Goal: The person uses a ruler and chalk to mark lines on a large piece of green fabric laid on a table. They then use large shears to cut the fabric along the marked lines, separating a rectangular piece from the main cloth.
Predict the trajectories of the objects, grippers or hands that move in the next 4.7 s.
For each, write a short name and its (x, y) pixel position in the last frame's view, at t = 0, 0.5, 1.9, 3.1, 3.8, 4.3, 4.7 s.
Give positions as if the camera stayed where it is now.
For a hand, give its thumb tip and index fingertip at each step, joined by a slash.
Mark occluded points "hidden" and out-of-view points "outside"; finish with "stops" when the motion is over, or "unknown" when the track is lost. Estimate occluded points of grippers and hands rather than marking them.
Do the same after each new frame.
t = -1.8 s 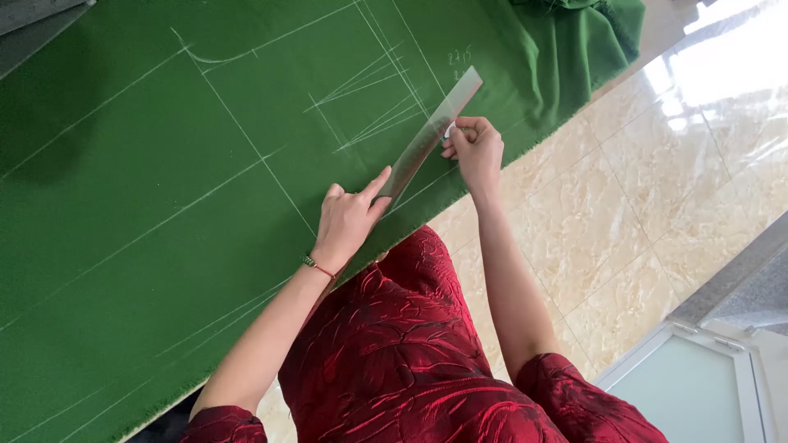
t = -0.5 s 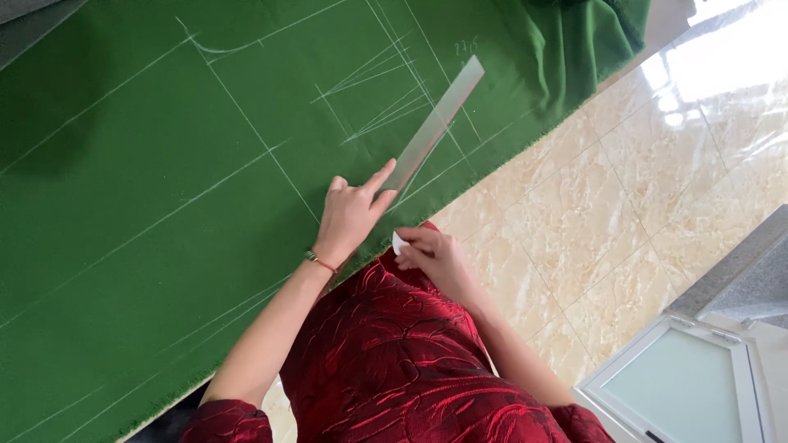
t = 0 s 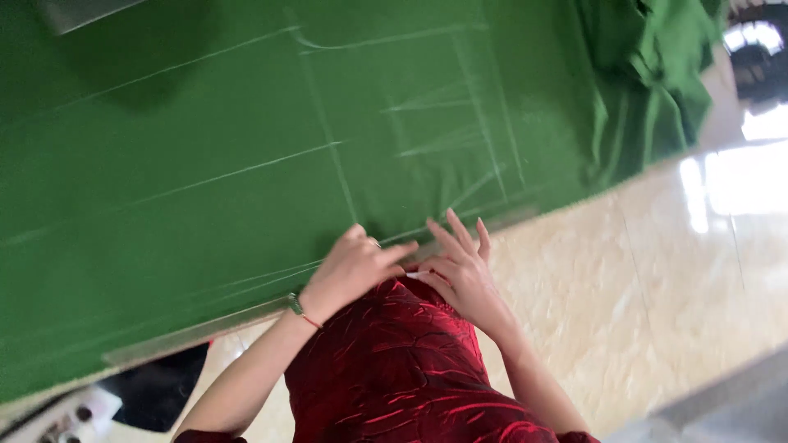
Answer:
clear plastic ruler with red edge: (339, 283) (358, 218) (254, 243) (335, 80) outside outside outside
white tailor's chalk: (412, 274) (413, 219) (292, 257) (381, 78) outside outside outside
left hand: (403, 273)/(414, 247) (321, 234)/(277, 211) outside (329, 243)/(287, 216) (332, 244)/(293, 214) (373, 236)/(339, 202) (379, 250)/(343, 221)
right hand: (415, 274)/(424, 271) (418, 221)/(416, 219) (293, 259)/(299, 262) (385, 76)/(387, 83) outside outside outside

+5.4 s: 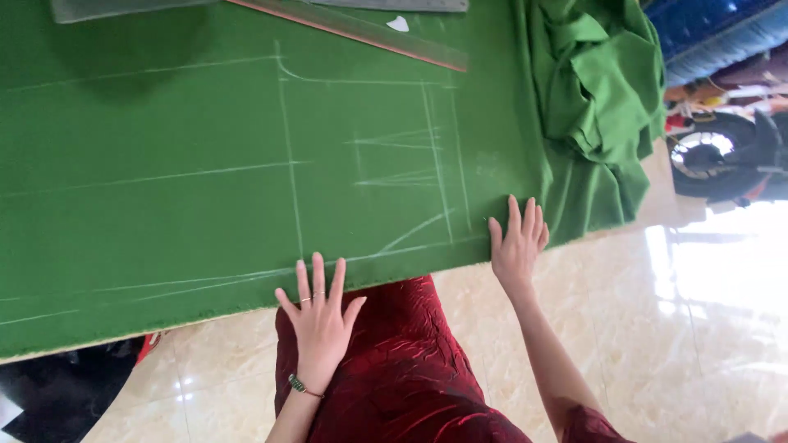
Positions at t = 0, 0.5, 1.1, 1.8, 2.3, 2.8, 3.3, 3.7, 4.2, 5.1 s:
clear plastic ruler with red edge: (323, 21) (323, 21) (323, 21) (323, 21) (273, 19) (281, 78) (282, 86) stops
white tailor's chalk: (398, 25) (398, 25) (398, 25) (404, 17) (438, 65) (446, 68) (448, 70) (449, 71) (412, 54) (468, 57)
left hand: (364, 298)/(341, 260) (448, 297)/(439, 258) (523, 232)/(514, 193) (364, 178)/(347, 150) (315, 30)/outside (314, 74)/(302, 50) (308, 75)/(302, 58) (310, 78)/(302, 62) (393, 103)/(376, 80) (399, 108)/(383, 78)
right hand: (494, 221)/(512, 199) (485, 241)/(499, 217) (478, 77)/(471, 71) (401, 26)/(406, 19) (442, 65)/(446, 69) (448, 68)/(452, 72) (450, 70)/(455, 75) (450, 70)/(455, 75) (410, 56)/(418, 56) (482, 51)/(480, 60)

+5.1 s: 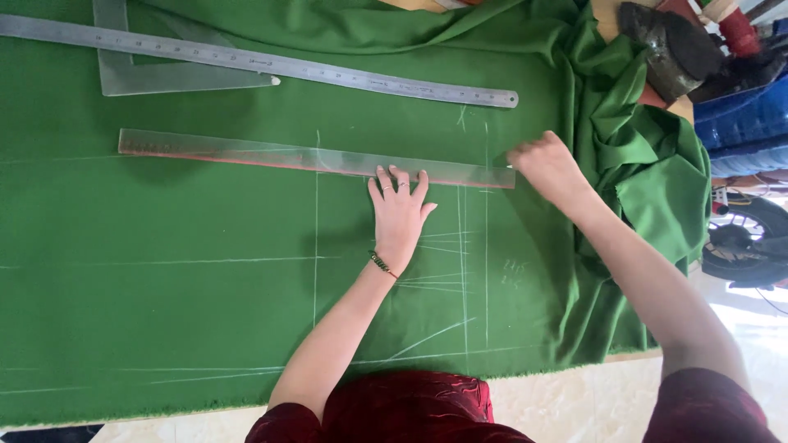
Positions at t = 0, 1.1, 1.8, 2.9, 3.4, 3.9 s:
clear plastic ruler with red edge: (318, 160) (379, 162) (431, 188) (351, 181) (349, 184) (347, 187)
white tailor's chalk: (510, 165) (416, 319) (469, 169) (403, 185) (374, 159) (361, 183)
left hand: (432, 207)/(420, 176) (398, 214)/(410, 200) (433, 227)/(436, 199) (343, 225)/(344, 197) (334, 225)/(336, 195) (329, 223)/(332, 195)
right hand: (526, 161)/(522, 170) (417, 316)/(419, 317) (472, 168)/(470, 162) (409, 185)/(404, 176) (382, 157)/(376, 154) (371, 175)/(363, 185)

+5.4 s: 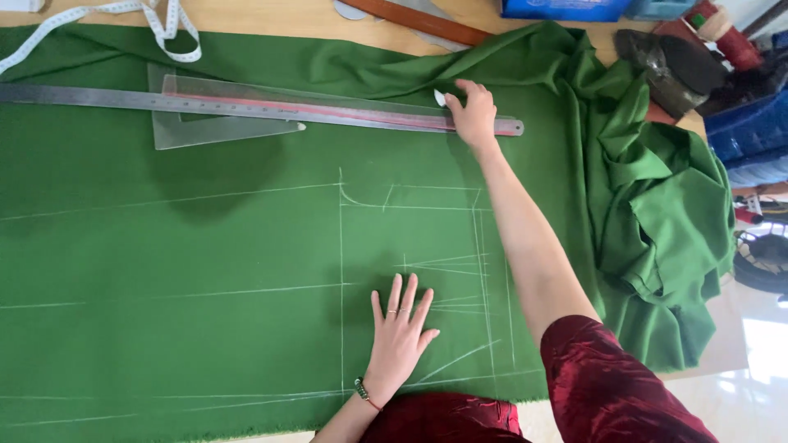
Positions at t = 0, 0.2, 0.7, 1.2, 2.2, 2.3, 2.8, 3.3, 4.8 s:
large dark tailor's shears: hidden hidden hidden hidden outside outside outside (743, 233) outside
left hand: (438, 331)/(431, 292) (451, 342)/(449, 299) (497, 357)/(496, 313) (597, 340)/(588, 297) (547, 327)/(530, 296) (548, 326)/(530, 297) (603, 321)/(591, 284) (639, 386)/(624, 345) (470, 398)/(469, 386)
right hand: (448, 95)/(457, 82) (454, 152)/(460, 129) (546, 334)/(562, 310) (682, 281)/(695, 259) (787, 3)/(776, 17) outside outside (729, 232)/(710, 215) outside

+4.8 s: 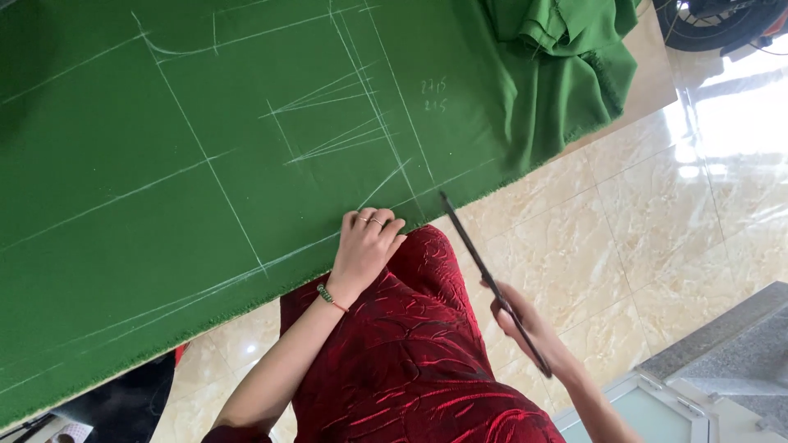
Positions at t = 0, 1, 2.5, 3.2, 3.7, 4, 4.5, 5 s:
large dark tailor's shears: (492, 283) (460, 267) (462, 271) (443, 227) (440, 226) (442, 231) (422, 191) (425, 192)
left hand: (404, 235)/(399, 225) (408, 227)/(405, 226) (416, 239)/(420, 220) stops
right hand: (497, 310)/(477, 285) (463, 287)/(453, 260) (459, 281)/(449, 270) (445, 239)/(431, 245) (440, 236)/(427, 241) (438, 242)/(438, 258) (419, 203)/(418, 222) (418, 200)/(426, 223)

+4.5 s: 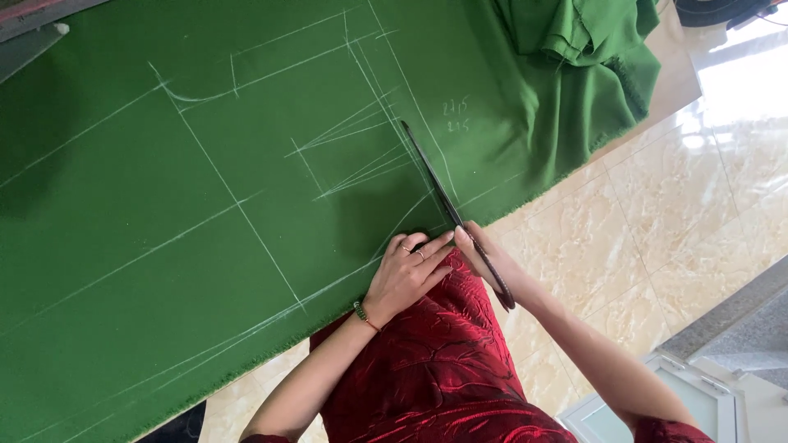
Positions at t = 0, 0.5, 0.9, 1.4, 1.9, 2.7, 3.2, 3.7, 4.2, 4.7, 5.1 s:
large dark tailor's shears: (456, 218) (457, 217) (441, 186) (428, 163) (426, 156) (419, 148) (383, 124) (376, 125) (454, 149) (549, 172) (544, 180)
large green fabric: (252, 194) (252, 194) (252, 194) (252, 194) (252, 194) (251, 199) (251, 201) (248, 204) (244, 208) (361, 163) (391, 154)
left hand: (454, 267)/(453, 247) (451, 268)/(451, 248) (452, 267)/(454, 247) (451, 268)/(453, 250) (451, 268)/(452, 250) (440, 277)/(439, 254) (382, 311)/(349, 273) (391, 311)/(364, 272) (457, 286)/(437, 249) (479, 250)/(471, 251) (459, 243)/(475, 241)
right hand: (455, 231)/(452, 247) (452, 227)/(460, 247) (435, 196)/(442, 208) (426, 172)/(433, 190) (419, 158)/(429, 180) (414, 152)/(425, 162) (378, 121)/(378, 159) (371, 115)/(375, 155) (466, 146)/(443, 167) (570, 179)/(534, 177) (562, 191)/(519, 185)

